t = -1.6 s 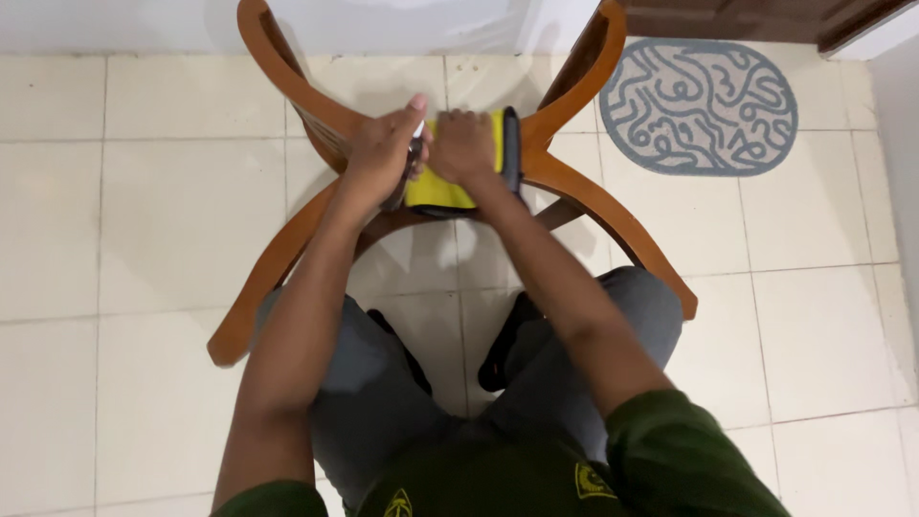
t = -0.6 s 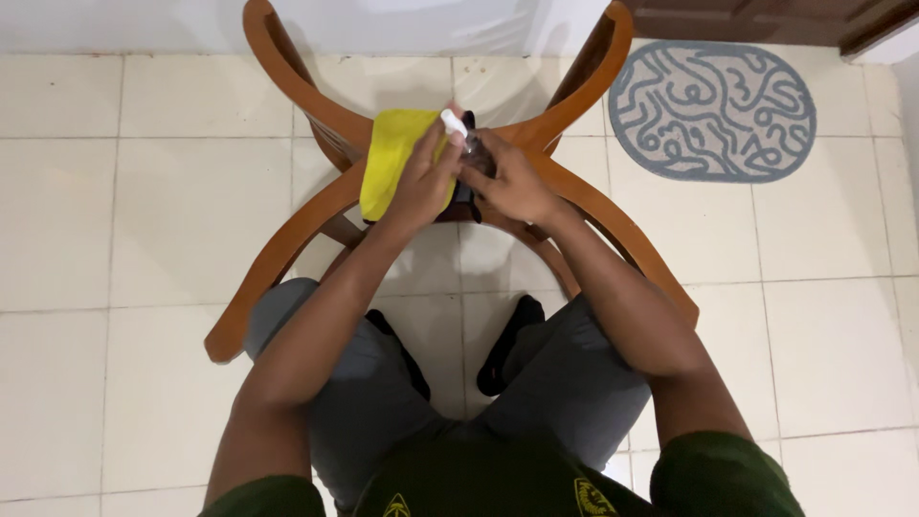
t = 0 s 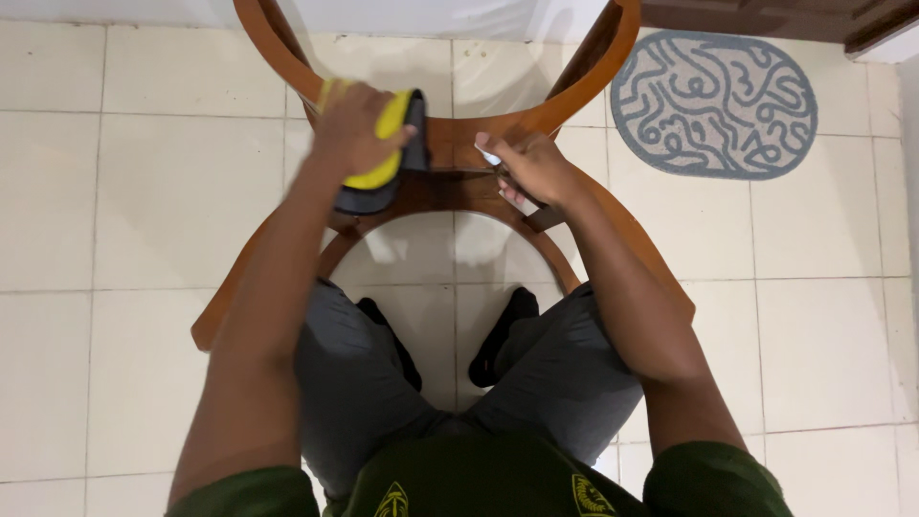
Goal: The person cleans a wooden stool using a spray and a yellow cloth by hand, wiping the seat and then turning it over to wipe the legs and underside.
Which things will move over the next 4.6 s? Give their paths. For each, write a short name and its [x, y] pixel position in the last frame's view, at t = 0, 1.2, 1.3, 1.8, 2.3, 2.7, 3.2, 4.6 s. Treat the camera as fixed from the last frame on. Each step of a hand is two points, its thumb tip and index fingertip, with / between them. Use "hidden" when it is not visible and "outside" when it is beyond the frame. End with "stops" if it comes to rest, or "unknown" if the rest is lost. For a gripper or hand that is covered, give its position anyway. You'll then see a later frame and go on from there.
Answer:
yellow cloth with dark edging: [373, 144] [336, 123] [335, 123] [334, 122] [333, 123] [333, 119] [334, 120] [393, 140]
small spray bottle with white nozzle: [510, 178] hidden hidden hidden hidden hidden hidden [516, 154]
left hand: [410, 131]/[388, 97] [365, 116]/[348, 85] [365, 116]/[348, 85] [365, 115]/[347, 84] [365, 115]/[348, 85] [365, 114]/[348, 84] [366, 113]/[351, 83] [450, 105]/[433, 110]
right hand: [478, 136]/[507, 182] [422, 118]/[478, 120] [421, 122]/[476, 128] [422, 131]/[475, 135] [425, 133]/[475, 151] [423, 131]/[475, 151] [425, 131]/[477, 143] [532, 87]/[506, 151]

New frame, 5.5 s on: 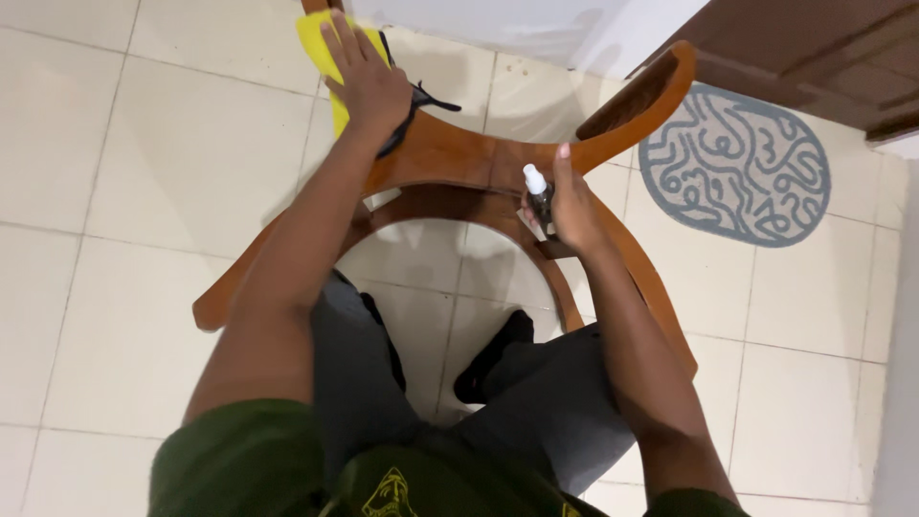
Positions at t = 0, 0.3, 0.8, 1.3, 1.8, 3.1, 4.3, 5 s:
yellow cloth with dark edging: [356, 75] [340, 37] [344, 42] [400, 95] [415, 123] [439, 134] [500, 171] [524, 182]
small spray bottle with white nozzle: [541, 201] [527, 205] [517, 211] [524, 198] [527, 194] [564, 173] [586, 163] [503, 183]
left hand: [391, 71]/[354, 27] [363, 39]/outside [370, 52]/[357, 16] [430, 119]/[414, 89] [481, 132]/[470, 118] [511, 131]/[485, 133] [555, 187]/[549, 144] [508, 185]/[502, 151]
right hand: [568, 144]/[532, 205] [545, 149]/[519, 212] [526, 159]/[514, 191] [541, 140]/[513, 197] [550, 136]/[517, 195] [606, 117]/[552, 168] [660, 119]/[577, 153] [552, 154]/[546, 127]

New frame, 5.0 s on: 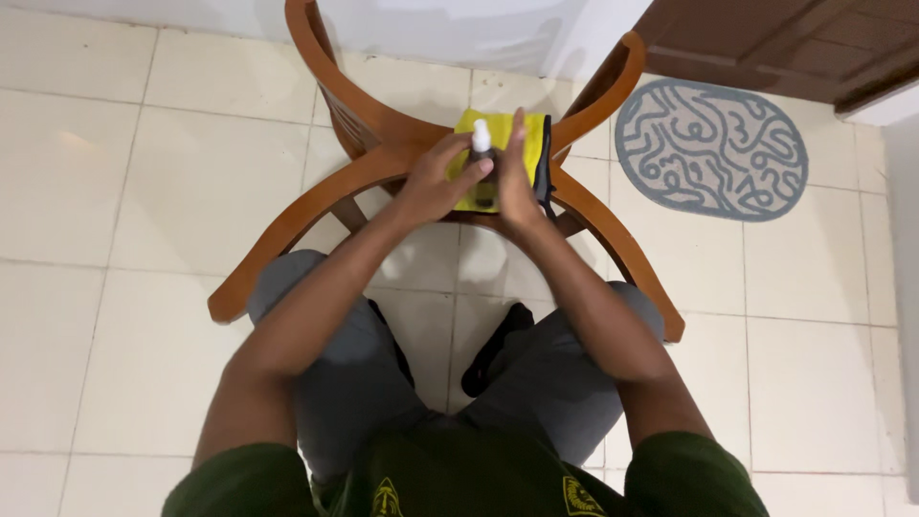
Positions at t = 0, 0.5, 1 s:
yellow cloth with dark edging: [503, 162] [494, 171] [588, 116]
small spray bottle with white nozzle: [484, 167] [420, 137] [414, 142]
left hand: [487, 166]/[479, 136] [429, 122]/[425, 114] [413, 118]/[423, 113]
right hand: [524, 132]/[520, 112] [458, 167]/[491, 133] [572, 102]/[603, 76]

